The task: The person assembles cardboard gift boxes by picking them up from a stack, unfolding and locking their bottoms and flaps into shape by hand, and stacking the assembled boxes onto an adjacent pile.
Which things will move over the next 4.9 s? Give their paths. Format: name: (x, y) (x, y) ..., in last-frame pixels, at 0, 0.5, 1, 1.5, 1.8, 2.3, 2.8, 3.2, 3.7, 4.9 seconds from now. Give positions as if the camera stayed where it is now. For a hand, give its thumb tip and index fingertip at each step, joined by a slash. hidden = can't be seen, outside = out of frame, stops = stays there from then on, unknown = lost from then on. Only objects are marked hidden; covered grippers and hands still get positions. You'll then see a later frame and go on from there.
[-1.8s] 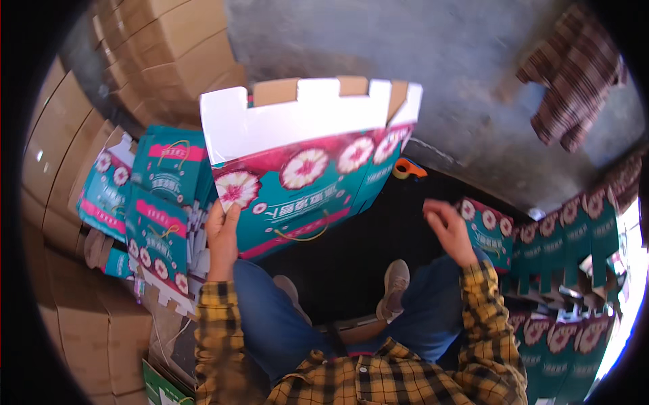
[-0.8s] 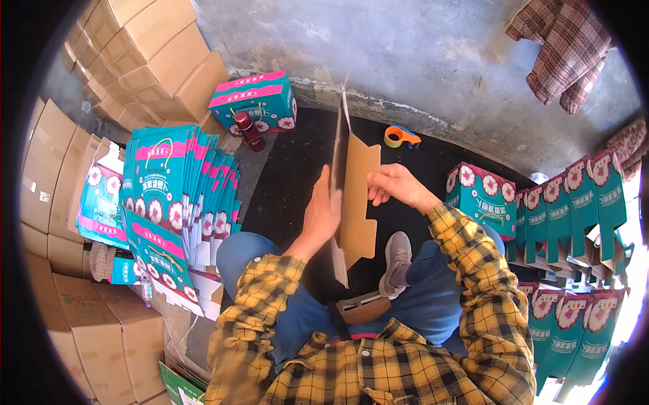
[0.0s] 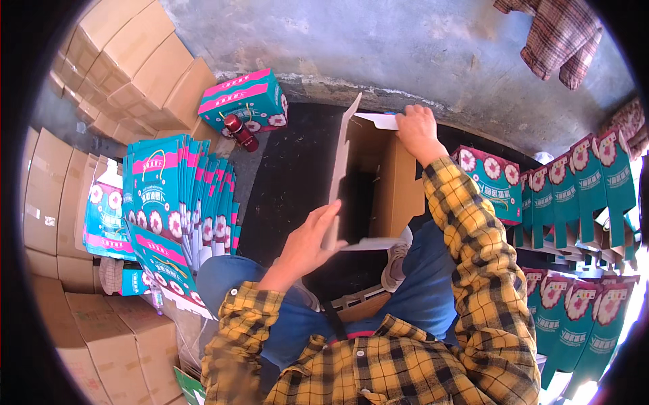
teal and pink cardboard gift box: (373, 182) (374, 184) (376, 185) (376, 188) (354, 192) (348, 191) (345, 192) (346, 199) (342, 189) (350, 201)
left hand: (342, 243)/(337, 199) (354, 251)/(359, 217) (343, 262)/(355, 244) (391, 254)/(388, 231) (340, 255)/(339, 239) (339, 239)/(330, 218) (334, 241)/(321, 218) (263, 210)/(285, 213) (271, 224)/(277, 215) (298, 215)/(297, 212)
right hand: (399, 126)/(403, 116) (390, 104)/(397, 102) (389, 142)/(396, 133) (404, 134)/(405, 133) (407, 149)/(416, 160) (383, 198)/(370, 178) (385, 194)/(382, 181) (410, 135)/(402, 155) (393, 134)/(379, 144) (374, 164)/(385, 169)

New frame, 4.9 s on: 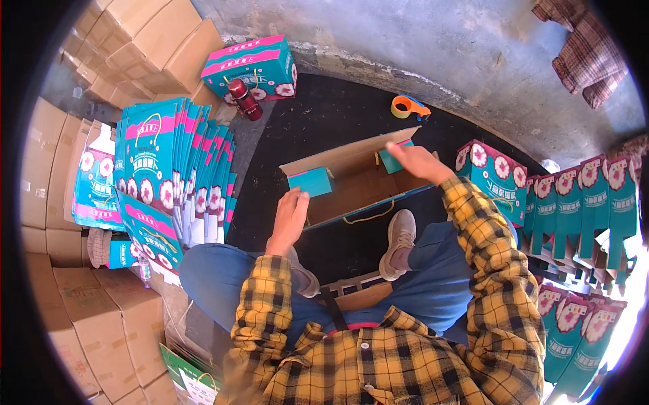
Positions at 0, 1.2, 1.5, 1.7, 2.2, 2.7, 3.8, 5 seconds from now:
teal and pink cardboard gift box: (360, 182) (358, 192) (364, 191) (358, 191) (358, 183) (384, 171) (509, 177) (509, 177)
left hand: (305, 193)/(302, 189) (322, 210)/(284, 183) (320, 214)/(283, 185) (321, 214)/(285, 185) (295, 197)/(296, 194) (344, 195)/(333, 193) (474, 212)/(472, 205) (181, 254)/(189, 251)
right hand: (391, 147)/(400, 153) (393, 173)/(382, 141) (417, 155)/(430, 137) (412, 184)/(416, 164) (404, 176)/(419, 153) (439, 156)/(451, 148) (539, 237)/(534, 240) (423, 198)/(420, 181)

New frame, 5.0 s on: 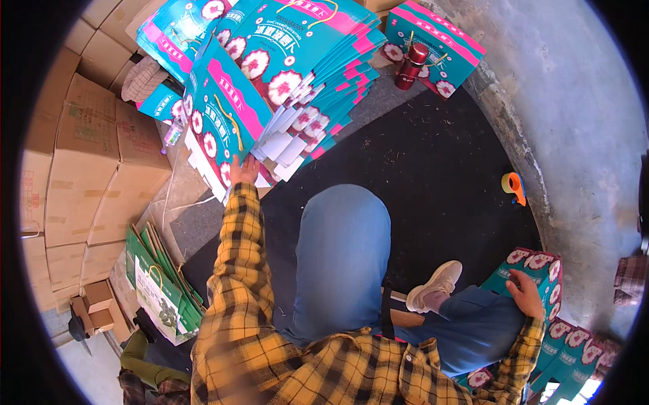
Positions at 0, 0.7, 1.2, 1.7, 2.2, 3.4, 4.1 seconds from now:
teal and pink cardboard gift box: (223, 122) (202, 124) outside (543, 241) (509, 222) (513, 249) (515, 247)
left hand: (233, 151)/(242, 153) (201, 149)/(207, 151) (309, 134)/(315, 116) (471, 184)/(468, 173) (466, 149)/(460, 132) (492, 232)/(508, 202) (474, 256)/(501, 241)
right hand: (509, 282)/(513, 268) (509, 280)/(515, 267) (514, 286)/(520, 272) (569, 267)/(580, 251) (539, 249)/(536, 241) (528, 215)/(523, 214) (552, 236)/(546, 236)

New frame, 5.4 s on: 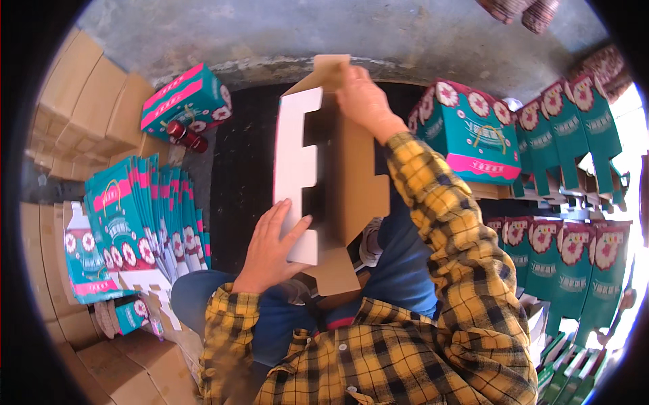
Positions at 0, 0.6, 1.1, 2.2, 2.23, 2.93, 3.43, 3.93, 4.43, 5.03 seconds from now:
teal and pink cardboard gift box: (330, 172) (316, 169) (302, 177) (273, 205) (275, 204) (264, 210) (295, 218) (265, 169) (298, 193) (286, 185)
left hand: (309, 257)/(307, 215) (304, 251)/(290, 223) (319, 246)/(311, 222) (291, 249)/(264, 232) (290, 250)/(263, 233) (264, 254)/(233, 241) (225, 243)/(240, 241) (234, 235)/(224, 218) (229, 238)/(238, 225) (251, 213)/(246, 215)
right hand: (342, 89)/(345, 67) (333, 109)/(328, 106) (342, 115)/(351, 114) (332, 186)/(299, 172) (329, 187)/(298, 174) (312, 160)/(309, 138) (330, 124)/(333, 142) (345, 105)/(334, 121) (347, 120)/(342, 131) (312, 143)/(326, 139)

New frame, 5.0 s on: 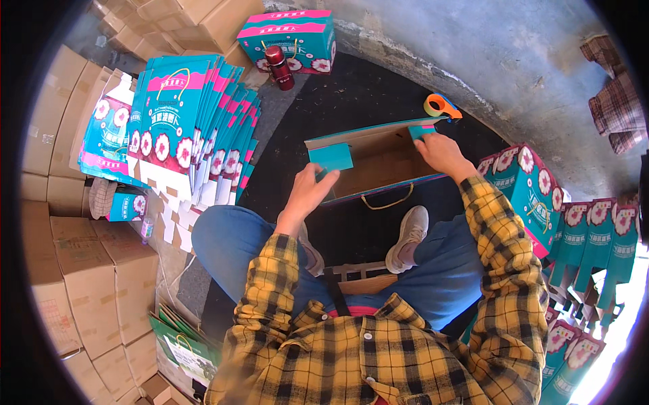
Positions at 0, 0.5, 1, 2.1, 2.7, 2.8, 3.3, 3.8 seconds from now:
teal and pink cardboard gift box: (375, 162) (380, 168) (373, 164) (374, 171) (380, 165) (377, 165) (387, 164) (504, 141)
left hand: (334, 170)/(320, 169) (321, 176)/(314, 171) (322, 175)/(316, 164) (334, 190)/(323, 169) (327, 181)/(318, 172) (314, 175)/(314, 175) (342, 178)/(331, 178) (449, 171)/(438, 141)
right hand: (415, 139)/(426, 141) (429, 126)/(432, 122) (411, 159)/(390, 122) (419, 141)/(418, 118) (428, 183)/(431, 163) (428, 178)/(433, 156) (430, 155)/(440, 147) (550, 194)/(559, 177)

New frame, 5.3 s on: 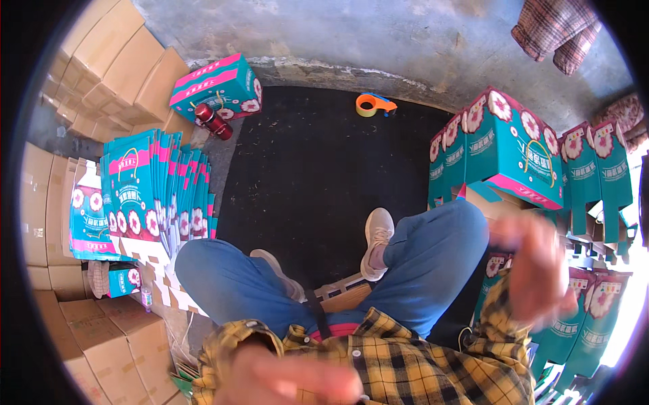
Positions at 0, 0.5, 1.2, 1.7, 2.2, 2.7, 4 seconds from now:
teal and pink cardboard gift box: (132, 194) (132, 194) (132, 194) (73, 241) (66, 254) (134, 173) (299, 152)

